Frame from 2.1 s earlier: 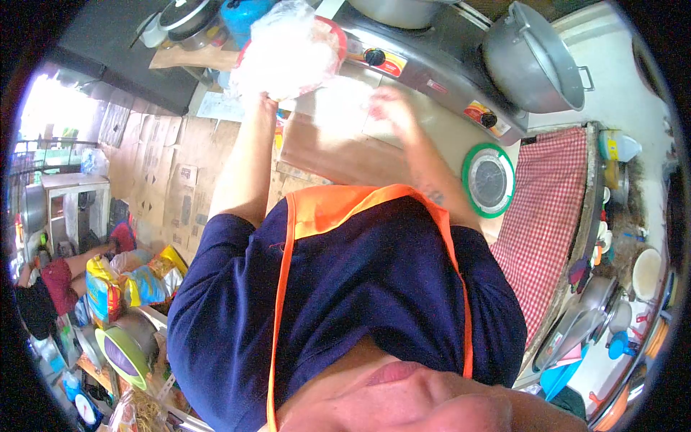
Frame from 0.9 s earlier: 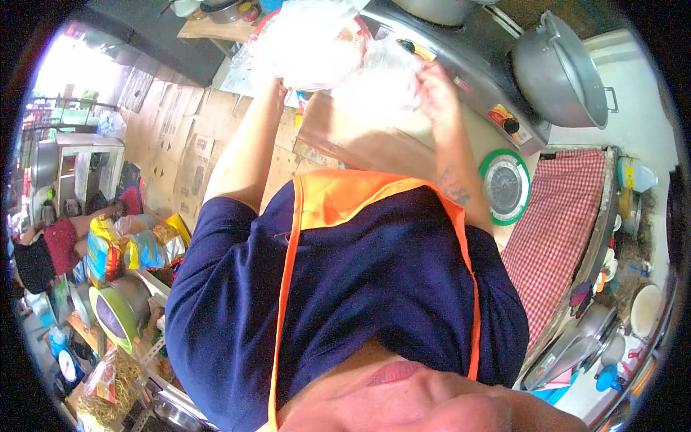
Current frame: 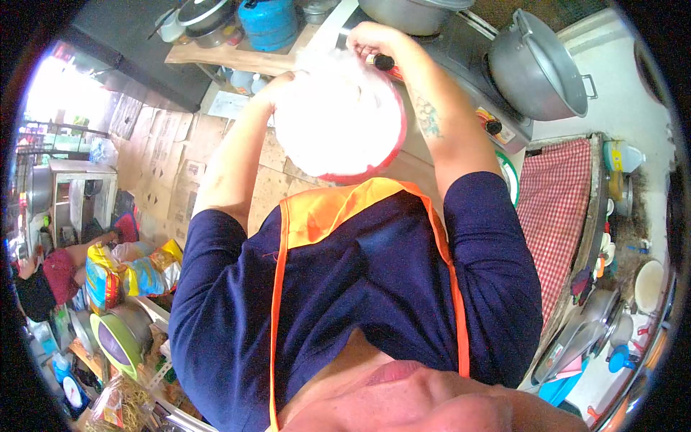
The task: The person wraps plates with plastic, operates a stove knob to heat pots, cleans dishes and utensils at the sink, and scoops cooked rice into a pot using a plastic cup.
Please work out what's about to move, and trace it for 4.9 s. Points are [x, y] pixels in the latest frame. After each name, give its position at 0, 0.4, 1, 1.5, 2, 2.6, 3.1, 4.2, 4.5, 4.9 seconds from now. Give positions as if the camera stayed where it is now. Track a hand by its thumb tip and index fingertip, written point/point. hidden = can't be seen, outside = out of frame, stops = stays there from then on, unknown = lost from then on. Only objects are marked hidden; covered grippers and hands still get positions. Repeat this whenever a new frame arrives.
clear plastic bag: [335, 108] [325, 126] [340, 91] [371, 115] [398, 121] [400, 129] [395, 133] [279, 108] [322, 123] [322, 123]
red-rimmed silver plate: [345, 121] [354, 110] [383, 105] [489, 181] stops
left hand: [312, 89]/[312, 82] [316, 90]/[315, 86] [330, 77]/[330, 73] [353, 93]/[347, 86] [384, 121]/[377, 102] [375, 144]/[384, 127] [389, 150]/[386, 141] [281, 112]/[274, 112] [321, 137]/[316, 127] [311, 128]/[310, 132]
right hand: [347, 45]/[349, 50] [291, 100]/[284, 90] [425, 118]/[419, 115] [487, 211]/[477, 207] [421, 141]/[419, 131] [381, 157]/[379, 147] [414, 158]/[427, 146] [351, 113]/[352, 106] [366, 122]/[370, 120] [368, 132]/[376, 133]

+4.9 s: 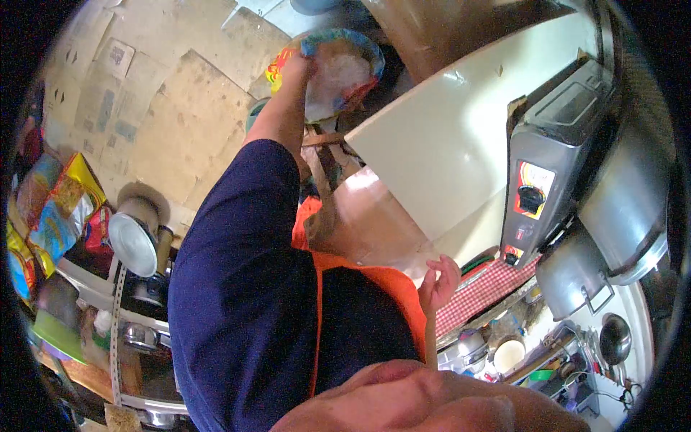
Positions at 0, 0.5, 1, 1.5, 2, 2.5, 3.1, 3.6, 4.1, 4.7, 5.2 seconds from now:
red-rimmed silver plate: [470, 279] [470, 279] [482, 244] [471, 218] [392, 84] hidden hidden hidden hidden hidden hidden
left hand: [315, 60]/[309, 61] [315, 56]/[309, 48] [178, 210]/[175, 204] [216, 268]/[208, 268] [83, 250]/[75, 233] [32, 206]/[34, 198] unknown
right hand: [431, 268]/[435, 264] [443, 291]/[458, 285] [485, 275]/[476, 271] [495, 202]/[483, 196] [438, 179]/[422, 174] unknown

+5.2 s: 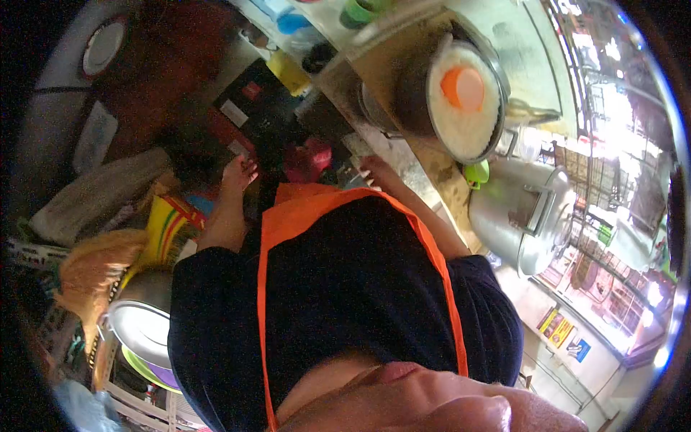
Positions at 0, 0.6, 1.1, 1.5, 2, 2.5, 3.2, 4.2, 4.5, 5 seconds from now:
small metal pot with leftover rice: [375, 108] [372, 117] [378, 150] [382, 153] [376, 148] [369, 161] [366, 268] [315, 355] [322, 380] [332, 431]
small aluminum pot lid: [391, 118] [391, 118] [385, 150] [361, 161] [266, 245] [276, 256] [258, 340] [267, 361] [311, 383] outside
left hand: [240, 156]/[245, 155] [301, 186]/[301, 185] [355, 158]/[344, 147] [329, 151]/[316, 136] [224, 288]/[200, 276] [249, 295]/[228, 288] [267, 344]/[256, 341] [286, 352]/[276, 350] [325, 380]/[316, 379] outside
right hand: [362, 162]/[360, 163] [388, 138]/[393, 134] [388, 185]/[390, 182] [389, 184]/[387, 183] [391, 179]/[394, 170] [400, 184]/[401, 168] [407, 292]/[399, 276] [385, 377]/[360, 372] [394, 388]/[371, 387] outside

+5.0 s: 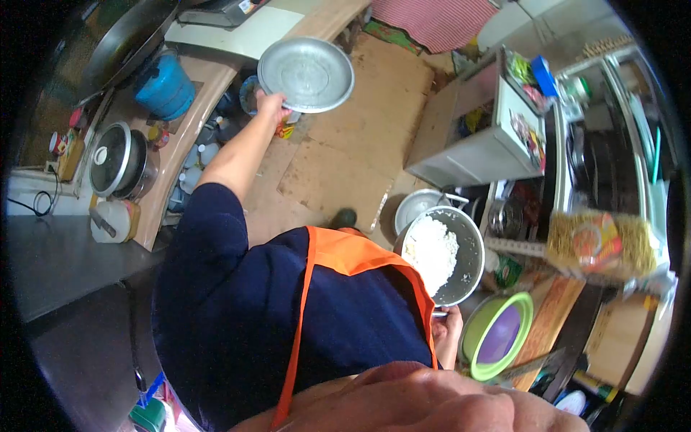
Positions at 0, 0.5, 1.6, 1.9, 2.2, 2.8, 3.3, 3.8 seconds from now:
small metal pot with leftover rice: [441, 255] [397, 103] [237, 71] [252, 93] [348, 119] [420, 94] [428, 88] [424, 81]
small aluminum pot lid: [306, 75] [309, 13] outside stops
left hand: [285, 97]/[275, 86] [298, 30]/[287, 30] [189, 77]/[195, 80] [252, 101]/[246, 115] [381, 132]/[371, 141] [447, 104]/[439, 105] [460, 95]/[455, 95] [452, 90]/[452, 88]
right hand: [444, 309]/[446, 297] [433, 125]/[430, 119] outside outside outside outside outside outside

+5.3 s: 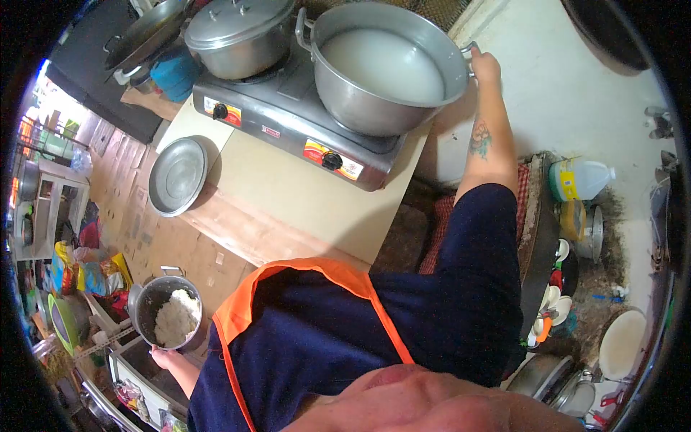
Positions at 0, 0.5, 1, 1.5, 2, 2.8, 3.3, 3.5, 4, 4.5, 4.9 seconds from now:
small metal pot with leftover rice: [168, 312] [170, 312] [181, 343] [181, 341] [177, 299] [218, 270] [187, 241] stops
large domed aluminum lid: [136, 302] [136, 302] [136, 302] [136, 302] [136, 302] [136, 302] [136, 302] [136, 302] [136, 302] [136, 302] [116, 290]
large two-handled aluminum pot: [389, 70] [423, 97] stops
left hand: [151, 341]/[154, 338] [158, 349]/[160, 342] [173, 378]/[175, 370] [169, 365]/[172, 356] [136, 321]/[142, 315] [174, 262]/[181, 260] [110, 320]/[104, 312] [94, 321]/[92, 319] [70, 329]/[72, 329] [80, 329]/[79, 331] [88, 327]/[86, 329]
right hand: [472, 48]/[480, 59] [360, 33]/[377, 57] [345, 46]/[363, 60] [468, 35]/[435, 58] outside/[409, 57] [366, 209]/[285, 209] [90, 304]/[99, 325] [82, 308]/[89, 326] [85, 312]/[84, 302] [105, 237]/[106, 234] [131, 287]/[127, 286]

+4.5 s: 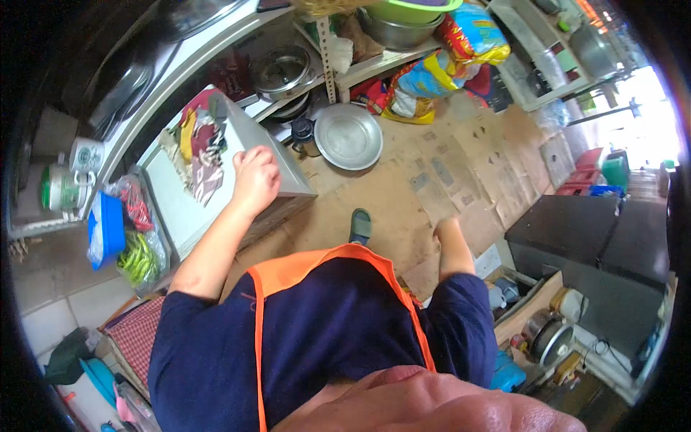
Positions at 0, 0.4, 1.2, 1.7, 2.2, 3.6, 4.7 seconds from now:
large domed aluminum lid: [348, 136] [349, 134] [390, 136] outside outside outside hidden
left hand: [279, 178]/[273, 177] [285, 169]/[282, 165] [278, 170]/[275, 170] [285, 192]/[283, 186] [338, 325]/[340, 317] outside/[399, 428] [351, 160]/[350, 149]
right hand: [419, 217]/[424, 205] [344, 169]/[348, 158] [412, 153]/[416, 157] outside outside outside [542, 280]/[540, 272]

